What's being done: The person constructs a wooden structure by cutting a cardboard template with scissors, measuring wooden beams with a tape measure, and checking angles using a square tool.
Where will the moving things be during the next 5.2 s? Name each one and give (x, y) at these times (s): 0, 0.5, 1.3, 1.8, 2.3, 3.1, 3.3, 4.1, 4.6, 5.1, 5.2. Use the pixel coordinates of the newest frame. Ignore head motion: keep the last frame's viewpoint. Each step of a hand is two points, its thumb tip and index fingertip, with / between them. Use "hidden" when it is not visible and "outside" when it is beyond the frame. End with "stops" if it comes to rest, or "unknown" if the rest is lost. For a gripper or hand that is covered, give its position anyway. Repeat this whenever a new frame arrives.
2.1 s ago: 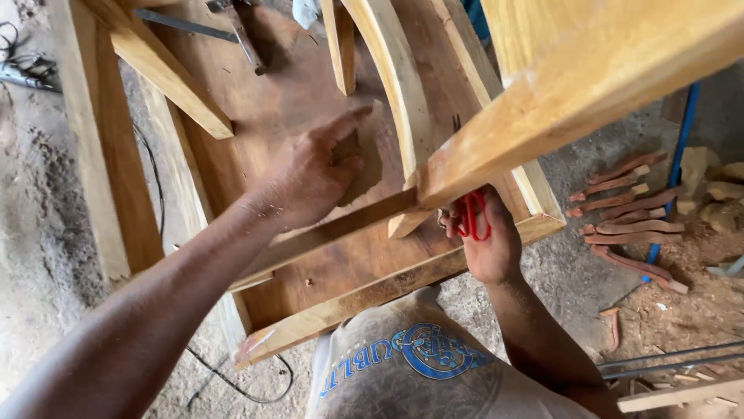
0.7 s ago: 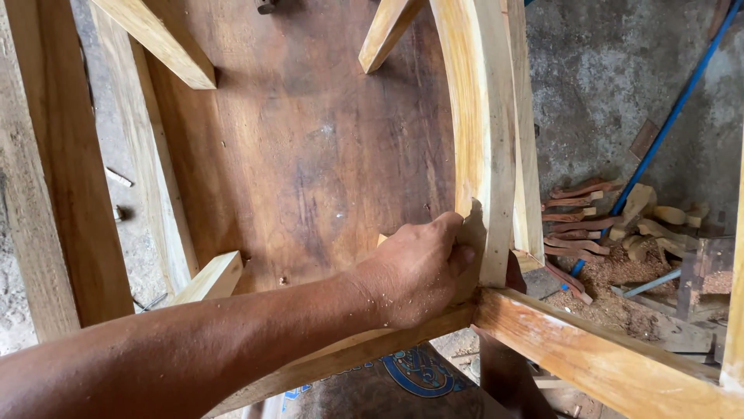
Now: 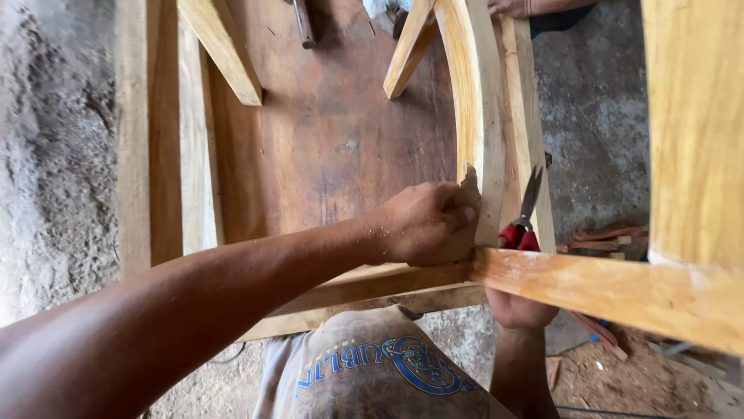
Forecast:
brown cardboard template: (464, 221) (441, 218) (444, 215) (440, 255) (434, 383) (416, 398) (421, 406) (442, 400) (454, 383) (433, 250) (433, 238)
red-handled scissors: (523, 223) (511, 287) (500, 317) (514, 339) (476, 376) (461, 411) (463, 407) (477, 395) (513, 369) (526, 328) (524, 309)
left hand: (469, 220)/(462, 218) (460, 213)/(450, 195) (465, 199)/(455, 197) (471, 251)/(467, 230) (465, 381)/(452, 363) (444, 397)/(435, 388) (450, 406)/(448, 391) (470, 411)/(467, 395) (480, 392)/(482, 370) (431, 282)/(421, 248) (429, 256)/(422, 216)
right hand: (557, 267)/(530, 243) (531, 321)/(501, 281) (514, 355)/(484, 300) (525, 378)/(502, 309) outside/(469, 338) outside/(441, 353) outside/(439, 359) outside/(479, 351) (479, 376)/(496, 342) (506, 344)/(503, 301) (502, 326)/(499, 286)

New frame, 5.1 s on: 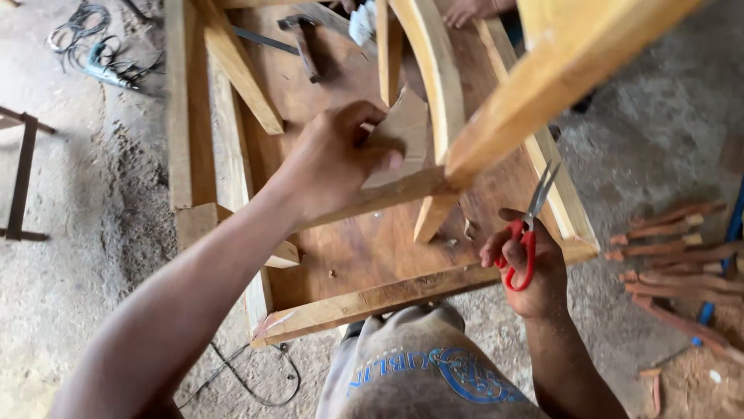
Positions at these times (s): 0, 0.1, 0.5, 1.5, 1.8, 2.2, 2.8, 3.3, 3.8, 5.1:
brown cardboard template: (401, 137) (404, 135) (432, 146) (433, 138) (434, 141) (438, 145) (443, 158) (430, 140) (417, 265) (173, 385)
red-handled scissors: (527, 229) (522, 215) (486, 216) (522, 209) (527, 205) (528, 204) (516, 207) (491, 225) (488, 251) (248, 402)
left hand: (403, 161)/(395, 145) (400, 145)/(394, 124) (425, 161)/(417, 142) (432, 149)/(418, 151) (436, 155)/(424, 157) (435, 166)/(427, 165) (441, 146)/(435, 165) (430, 117)/(430, 143) (403, 271)/(406, 244) (189, 398)/(195, 387)
right hand: (508, 246)/(502, 215) (502, 233)/(497, 205) (470, 211)/(471, 205) (499, 246)/(499, 240) (508, 249)/(505, 251) (506, 255)/(506, 259) (490, 242)/(496, 230) (477, 213)/(484, 198) (475, 270)/(471, 230) outside/(236, 381)

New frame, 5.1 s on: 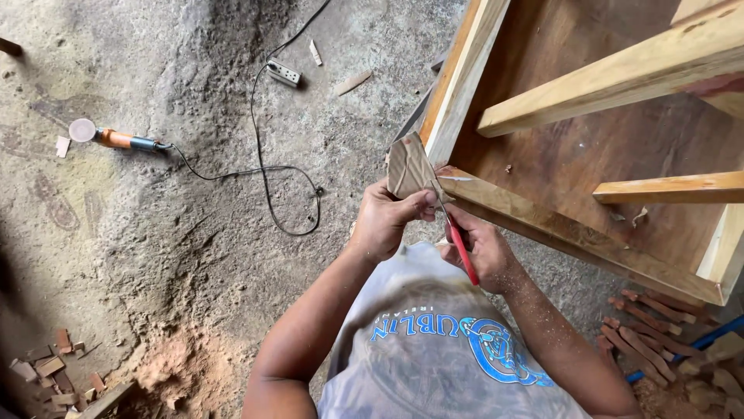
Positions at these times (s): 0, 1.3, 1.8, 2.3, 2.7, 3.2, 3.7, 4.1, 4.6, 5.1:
brown cardboard template: (410, 171) (409, 186) (430, 201) (457, 211) (469, 211) (473, 217) (468, 221) (465, 227) (467, 237) (485, 252)
red-handled scissors: (453, 233) (441, 239) (452, 243) (476, 258) (483, 251) (487, 248) (479, 247) (480, 249) (481, 249) (506, 255)
left hand: (427, 194)/(429, 187) (421, 202)/(425, 189) (439, 216)/(444, 205) (470, 215)/(473, 207) (477, 218)/(480, 214) (483, 207)/(483, 194) (472, 209)/(476, 203) (472, 218)/(470, 219) (475, 224)/(472, 229) (498, 240)/(499, 241)
right hand: (439, 251)/(437, 206) (422, 256)/(426, 213) (438, 255)/(439, 230) (455, 264)/(461, 222) (459, 260)/(466, 228) (464, 258)/(474, 218) (462, 264)/(473, 218) (458, 268)/(469, 220) (465, 262)/(469, 231) (493, 266)/(501, 234)

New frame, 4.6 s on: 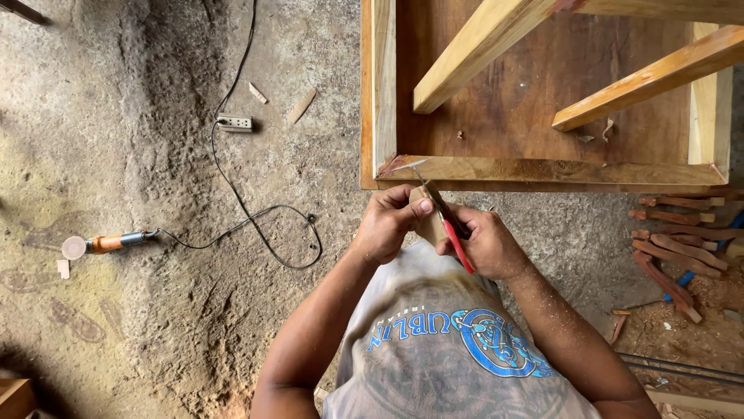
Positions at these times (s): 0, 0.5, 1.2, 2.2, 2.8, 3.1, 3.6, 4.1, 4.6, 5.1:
brown cardboard template: (427, 218) (450, 225) (593, 165) outside outside outside outside outside outside outside
red-handled scissors: (446, 223) (473, 220) (660, 169) (698, 119) (687, 156) hidden hidden hidden (688, 153) (711, 158)
left hand: (429, 203)/(430, 208) (457, 209)/(460, 210) (592, 165)/(584, 155) outside outside outside outside outside outside outside
right hand: (435, 242)/(429, 210) (463, 236)/(462, 201) (622, 178)/(634, 164) (679, 101)/(679, 103) (657, 123)/(668, 100) (657, 126)/(666, 104) (659, 130)/(666, 111) (663, 131)/(669, 114) (668, 132)/(674, 116) (720, 161)/(675, 151)

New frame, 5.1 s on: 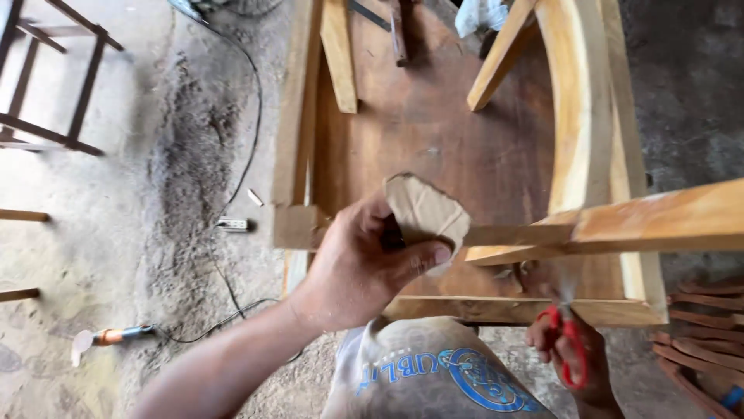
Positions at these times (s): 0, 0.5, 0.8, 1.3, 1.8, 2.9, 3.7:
brown cardboard template: (427, 213) (293, 310) (267, 321) (282, 318) (292, 310) (273, 320) (298, 314)
red-handled scissors: (564, 329) (365, 369) (324, 377) (328, 379) (331, 366) (297, 370) (391, 328)
left hand: (442, 245)/(441, 213) (317, 331)/(316, 311) (290, 342)/(288, 318) (300, 341)/(302, 318) (310, 331)/(310, 310) (289, 341)/(289, 320) (316, 326)/(319, 325)
right hand: (563, 339)/(541, 313) (357, 399)/(358, 325) (310, 404)/(313, 332) outside/(315, 327) (316, 418)/(316, 314) (275, 409)/(291, 317) (368, 338)/(394, 296)

